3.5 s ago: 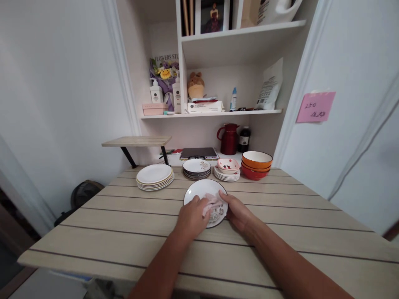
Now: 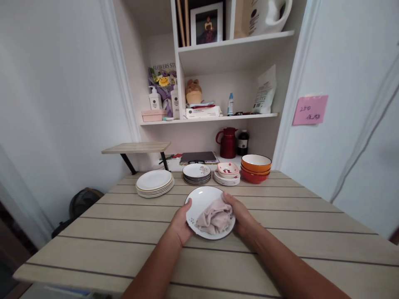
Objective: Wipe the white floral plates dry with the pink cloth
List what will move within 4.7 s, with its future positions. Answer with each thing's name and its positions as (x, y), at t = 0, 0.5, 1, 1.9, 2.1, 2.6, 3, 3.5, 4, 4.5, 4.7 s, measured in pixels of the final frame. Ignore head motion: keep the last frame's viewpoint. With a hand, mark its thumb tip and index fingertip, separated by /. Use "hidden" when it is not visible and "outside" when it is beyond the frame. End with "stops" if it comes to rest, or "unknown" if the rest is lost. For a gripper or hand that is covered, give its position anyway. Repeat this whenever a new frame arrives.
pink cloth: (215, 217) (209, 215) (199, 205) (198, 208) (205, 201) (200, 210) (210, 218) (205, 207) (201, 209) (209, 211) (206, 212)
right hand: (222, 193)/(216, 194) (209, 212)/(207, 192) (203, 207)/(194, 199) (203, 206)/(194, 199) (211, 202)/(203, 197) (205, 207)/(196, 202) (216, 216)/(205, 212) (210, 206)/(203, 200) (207, 207)/(199, 202) (216, 211)/(211, 207) (211, 212)/(204, 206)

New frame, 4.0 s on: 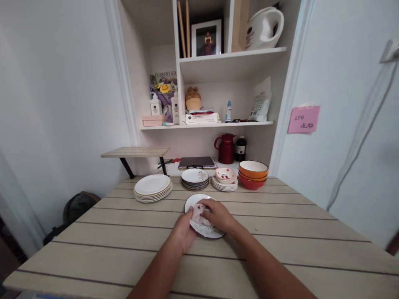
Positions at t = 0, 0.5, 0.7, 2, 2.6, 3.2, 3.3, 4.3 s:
pink cloth: (199, 214) (207, 217) (204, 218) (207, 215) (201, 213) (200, 217) (200, 214) (201, 213)
right hand: (205, 213)/(198, 207) (214, 217)/(209, 213) (209, 218)/(202, 212) (211, 217)/(208, 210) (206, 213)/(203, 206) (202, 217)/(198, 210) (204, 213)/(201, 206) (205, 213)/(203, 206)

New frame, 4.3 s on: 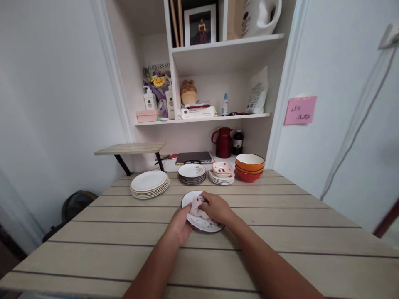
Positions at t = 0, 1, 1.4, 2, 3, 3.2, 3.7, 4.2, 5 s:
pink cloth: (198, 208) (202, 208) (200, 218) (199, 215) stops
right hand: (202, 207)/(199, 200) (206, 206)/(205, 201) (202, 217)/(201, 211) (202, 213)/(201, 207) (200, 212)/(192, 195) (203, 208)/(198, 201) (201, 209)/(194, 202) (206, 210)/(192, 203) (204, 207)/(197, 206)

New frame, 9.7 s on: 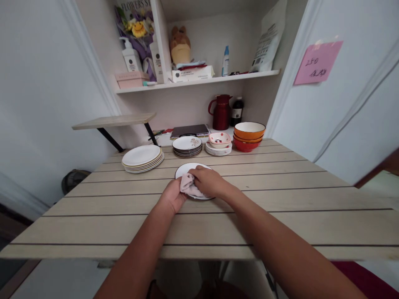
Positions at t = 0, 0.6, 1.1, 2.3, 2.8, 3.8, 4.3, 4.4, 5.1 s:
white floral plate with dark rim: (196, 181) (196, 181) (197, 181) hidden (191, 191) stops
pink cloth: (189, 185) (189, 185) (193, 180) (193, 188) (189, 189) (197, 190) (191, 185) (198, 188) (194, 189)
right hand: (196, 181)/(191, 180) (195, 181)/(191, 180) (202, 174)/(194, 164) (204, 190)/(194, 189) (200, 189)/(189, 190) (209, 190)/(198, 189) (199, 187)/(189, 185) (206, 189)/(196, 187) (203, 190)/(194, 187)

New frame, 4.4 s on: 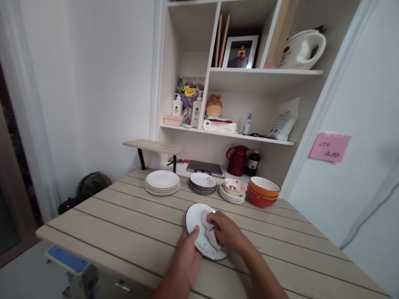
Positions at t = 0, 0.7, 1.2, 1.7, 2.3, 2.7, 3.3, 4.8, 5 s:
pink cloth: (210, 229) (207, 229) (201, 234) (211, 243) (211, 231) (198, 234) (200, 238) (202, 235) (204, 228)
left hand: (201, 225)/(201, 216) (199, 224)/(200, 216) (199, 222)/(201, 216) (198, 223)/(201, 216) (198, 222)/(202, 217) (194, 220)/(200, 214) (191, 218)/(204, 213) (195, 220)/(203, 215) (198, 222)/(202, 216)
right hand: (218, 233)/(209, 227) (215, 233)/(207, 227) (205, 232)/(197, 225) (215, 241)/(207, 235) (219, 231)/(209, 223) (202, 230)/(191, 220) (201, 238)/(191, 227) (209, 230)/(194, 221) (212, 224)/(197, 213)

